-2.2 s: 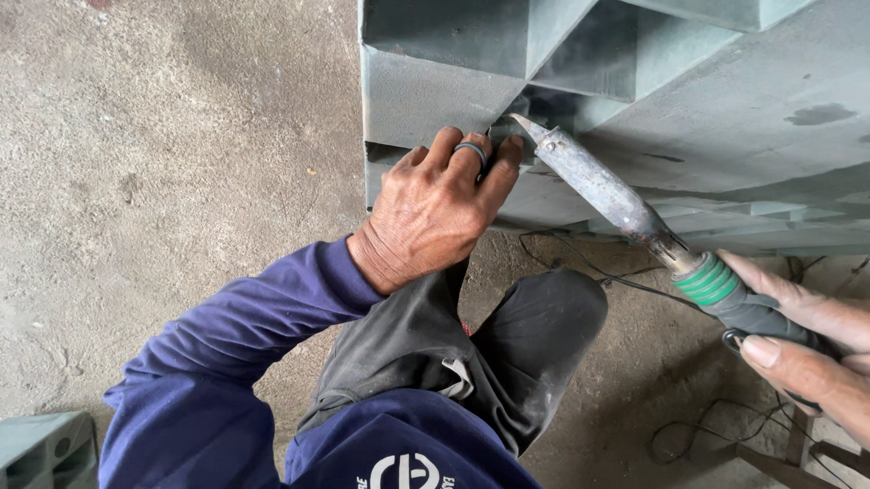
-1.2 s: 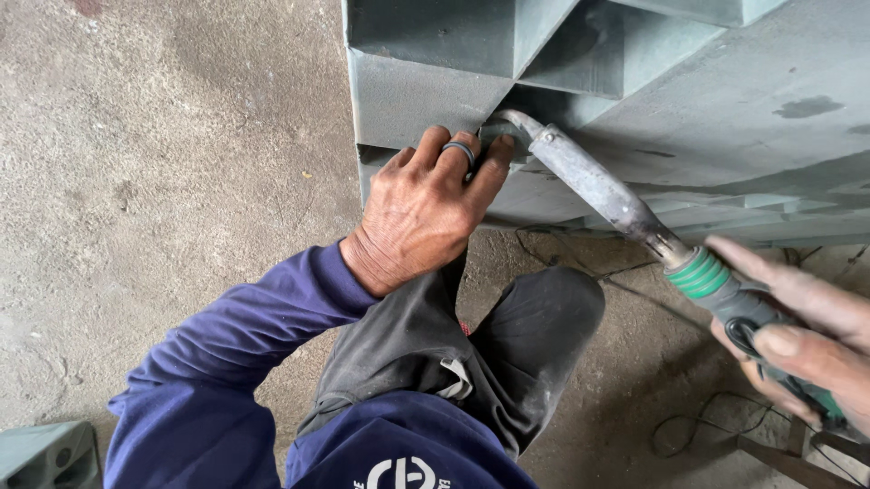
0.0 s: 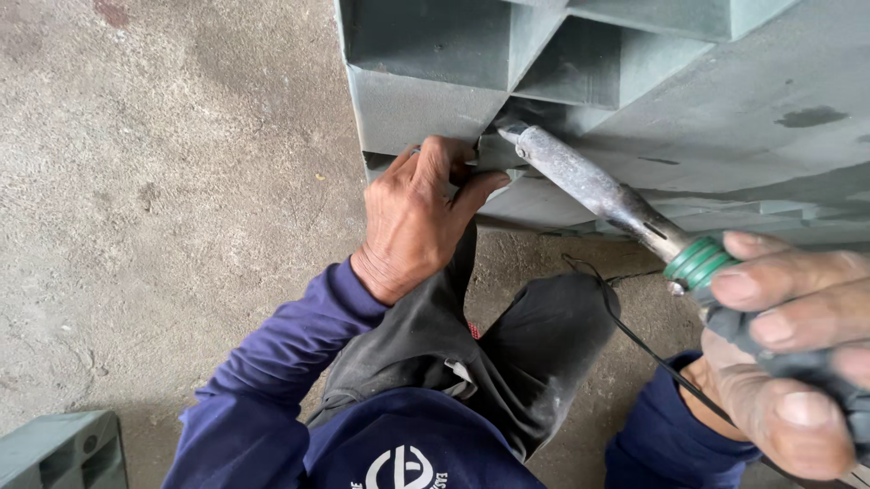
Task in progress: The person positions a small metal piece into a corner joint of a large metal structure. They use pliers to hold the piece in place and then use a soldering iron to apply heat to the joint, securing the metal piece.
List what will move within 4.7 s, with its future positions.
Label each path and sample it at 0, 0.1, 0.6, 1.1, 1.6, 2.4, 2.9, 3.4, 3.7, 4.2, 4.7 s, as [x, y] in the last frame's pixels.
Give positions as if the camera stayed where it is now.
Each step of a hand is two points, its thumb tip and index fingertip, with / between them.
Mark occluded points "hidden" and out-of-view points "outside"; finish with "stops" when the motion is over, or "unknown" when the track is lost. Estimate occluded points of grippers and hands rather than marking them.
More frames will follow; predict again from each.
soldering iron with green collar: [667, 240] [656, 243] [639, 262] [621, 278] [622, 256] [637, 243] [636, 247] [645, 271] [634, 277] [638, 261] [635, 255]
small gray patch piece: [499, 152] [500, 152] [487, 153] [489, 159] [483, 161] [487, 162] [487, 163] [485, 164] [486, 163] [490, 156] [493, 153]
left hand: [500, 180]/[465, 159] [499, 181]/[471, 167] [476, 167]/[478, 179] [482, 170]/[478, 189] [475, 176]/[473, 196] [478, 174]/[472, 203] [480, 175]/[470, 206] [480, 175]/[469, 205] [480, 174]/[472, 204] [475, 172]/[474, 194] [479, 173]/[480, 192]
right hand: [742, 358]/[756, 305] [737, 359]/[749, 311] [772, 381]/[741, 357] [697, 381]/[697, 364] [710, 368]/[726, 373] [722, 353]/[741, 296] [728, 361]/[739, 310] [755, 386]/[736, 317] [712, 398]/[730, 367] [696, 380]/[732, 348] [687, 371]/[728, 331]

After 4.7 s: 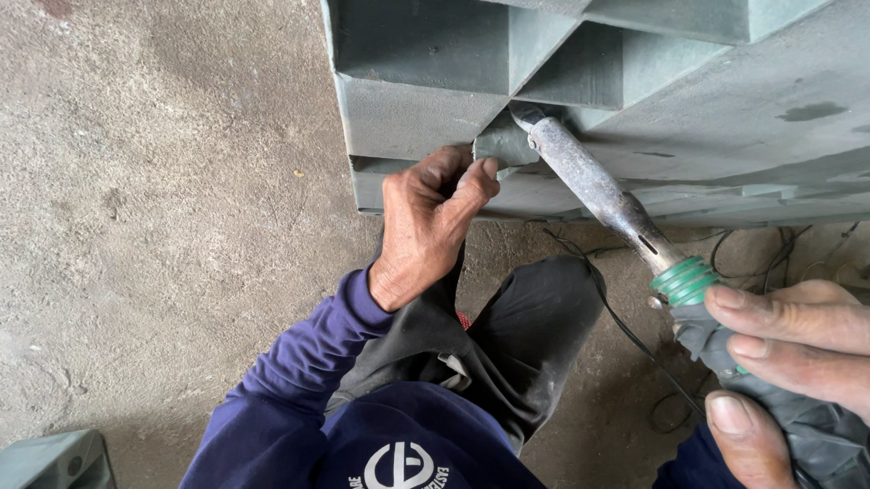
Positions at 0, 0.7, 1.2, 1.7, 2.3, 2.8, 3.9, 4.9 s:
soldering iron with green collar: [657, 253] [647, 267] [663, 274] [668, 267] [684, 271] [683, 258] [648, 267] [653, 252]
left hand: [488, 165]/[488, 184] [491, 162]/[486, 194] [494, 163]/[490, 194] [498, 156]/[492, 192] [504, 158]/[493, 195] [503, 147]/[496, 181] [504, 152]/[496, 183] [503, 157]/[499, 184]
right hand: [711, 375]/[755, 334] [719, 392]/[744, 356] [735, 386]/[756, 337] [723, 387]/[763, 351] [753, 395]/[787, 351] [774, 400]/[797, 359] [720, 402]/[760, 371] [723, 364]/[759, 335]

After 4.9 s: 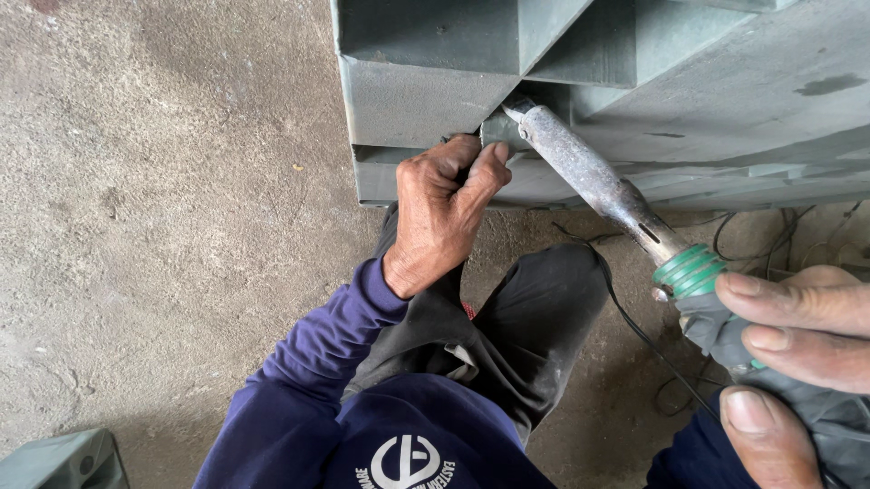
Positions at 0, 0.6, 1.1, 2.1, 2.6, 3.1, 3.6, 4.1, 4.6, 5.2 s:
soldering iron with green collar: [661, 243] [669, 244] [668, 244] [679, 252] [697, 269] [656, 302] [653, 302] [662, 297] [670, 289] [660, 277]
left hand: [504, 150]/[501, 178] [503, 154]/[501, 180] [500, 158]/[499, 185] [498, 161]/[497, 190] [489, 160]/[493, 188] [490, 164]/[493, 191] [498, 167]/[494, 199] [499, 166]/[498, 193] [495, 162]/[497, 189] [497, 153]/[499, 182]
right hand: [735, 355]/[771, 325] [743, 372]/[771, 316] [753, 377]/[787, 328] [755, 388]/[785, 328] [769, 399]/[787, 332] [710, 448]/[752, 412] [721, 429]/[760, 395] [750, 396]/[717, 386] [760, 412]/[742, 362] [735, 375]/[732, 334]

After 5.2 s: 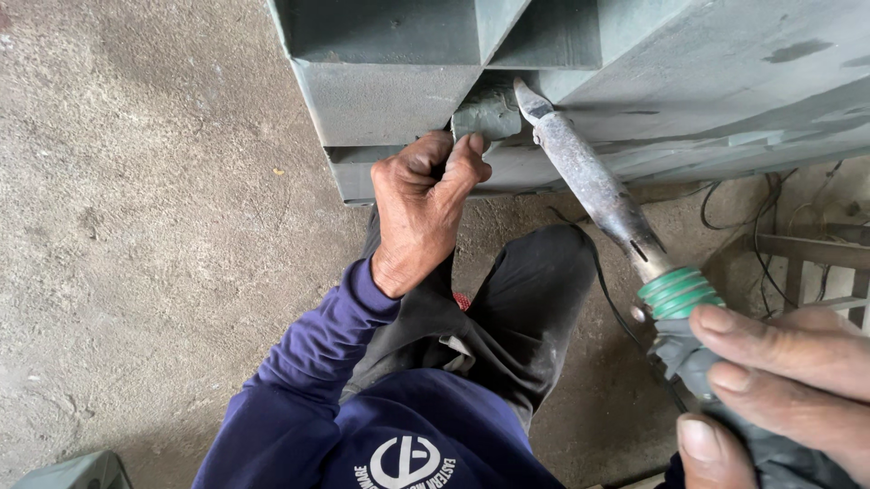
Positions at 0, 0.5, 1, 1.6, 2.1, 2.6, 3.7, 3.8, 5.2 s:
soldering iron with green collar: [650, 259] [653, 255] [646, 228] [633, 232] [623, 217] [683, 208] [638, 265] [642, 274] [622, 293]
small gray patch piece: [487, 118] [473, 122] [475, 127] [478, 126] [476, 123] [488, 124] [493, 116] [492, 118] [477, 137]
left hand: [474, 141]/[479, 171] [472, 142]/[477, 171] [476, 147]/[477, 171] [481, 145]/[483, 163] [474, 144]/[477, 165] [476, 150]/[481, 166] [478, 152]/[484, 165] [477, 153]/[483, 166] [472, 161]/[477, 183]
right hand: [726, 357]/[723, 315] [758, 394]/[741, 327] [739, 360]/[761, 298] [718, 359]/[755, 299] [700, 353]/[744, 299] [773, 312]/[735, 278] [730, 416]/[760, 357] [735, 413]/[764, 359] [661, 424]/[703, 388]

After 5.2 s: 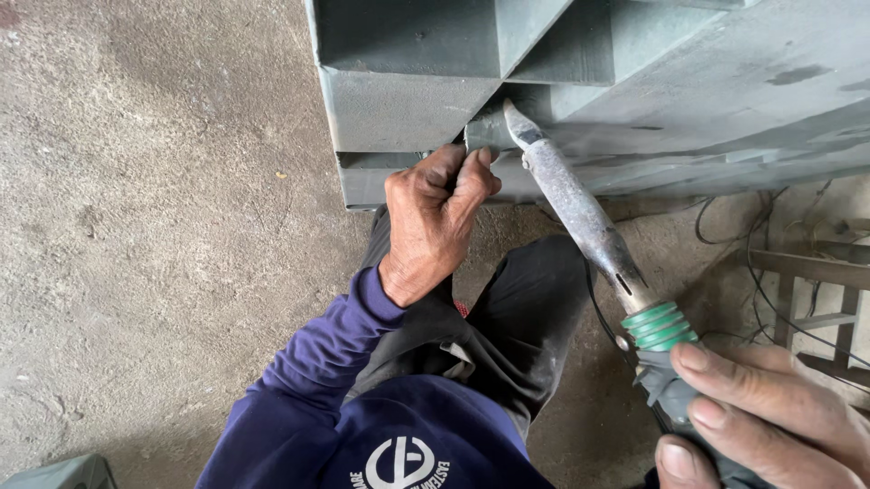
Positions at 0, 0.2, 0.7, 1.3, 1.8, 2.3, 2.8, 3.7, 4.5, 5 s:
soldering iron with green collar: [633, 292] [631, 289] [624, 280] [642, 236] [639, 235] [669, 287] [630, 289] [645, 268] [622, 269] [615, 224]
small gray patch piece: [489, 130] [486, 129] [477, 124] [488, 125] [490, 121] [489, 118] [483, 122] [489, 120] [501, 117] [488, 120]
left hand: [484, 155]/[487, 177] [483, 155]/[475, 190] [474, 152]/[464, 194] [485, 148]/[475, 190] [486, 145]/[473, 190] [485, 141]/[473, 186] [483, 145]/[474, 186] [482, 143]/[471, 185] [486, 144]/[487, 168] [489, 143]/[490, 169]
right hand: [668, 421]/[714, 386] [669, 422]/[721, 395] [664, 409]/[719, 384] [727, 348]/[692, 292] [679, 369]/[728, 337] [732, 424]/[733, 364] [663, 423]/[708, 398] [709, 404]/[742, 374] [685, 418]/[733, 376] [665, 365]/[717, 332]

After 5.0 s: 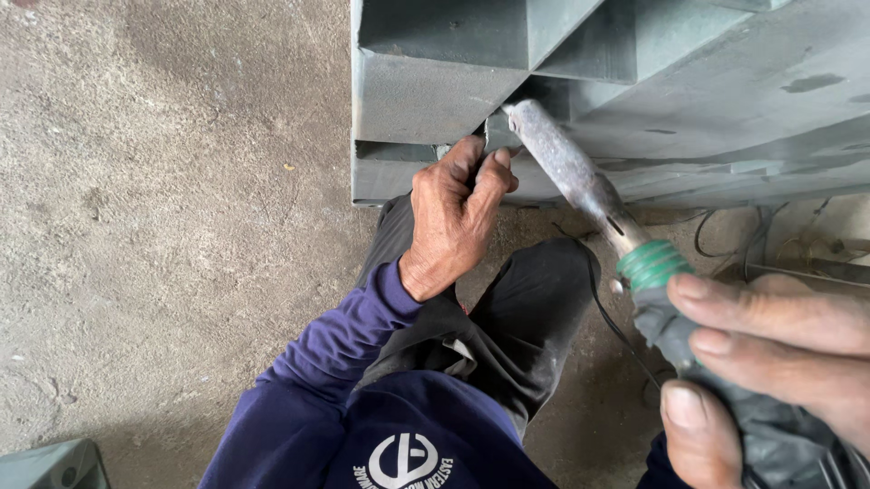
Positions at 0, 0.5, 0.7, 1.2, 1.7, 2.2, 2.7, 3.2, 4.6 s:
soldering iron with green collar: [624, 234] [666, 240] [664, 294] [630, 299] [637, 289] [644, 288] [653, 279] [633, 300] [617, 280]
small gray patch piece: [503, 130] [510, 127] [505, 131] [502, 131] [502, 135] [501, 133] [505, 136] [497, 138] [485, 147]
right hand: [670, 372]/[721, 341] [710, 384]/[763, 362] [692, 422]/[741, 386] [647, 426]/[691, 408] [664, 415]/[705, 385] [679, 410]/[726, 384] [693, 410]/[740, 381] [656, 427]/[694, 396] [668, 434]/[716, 390]

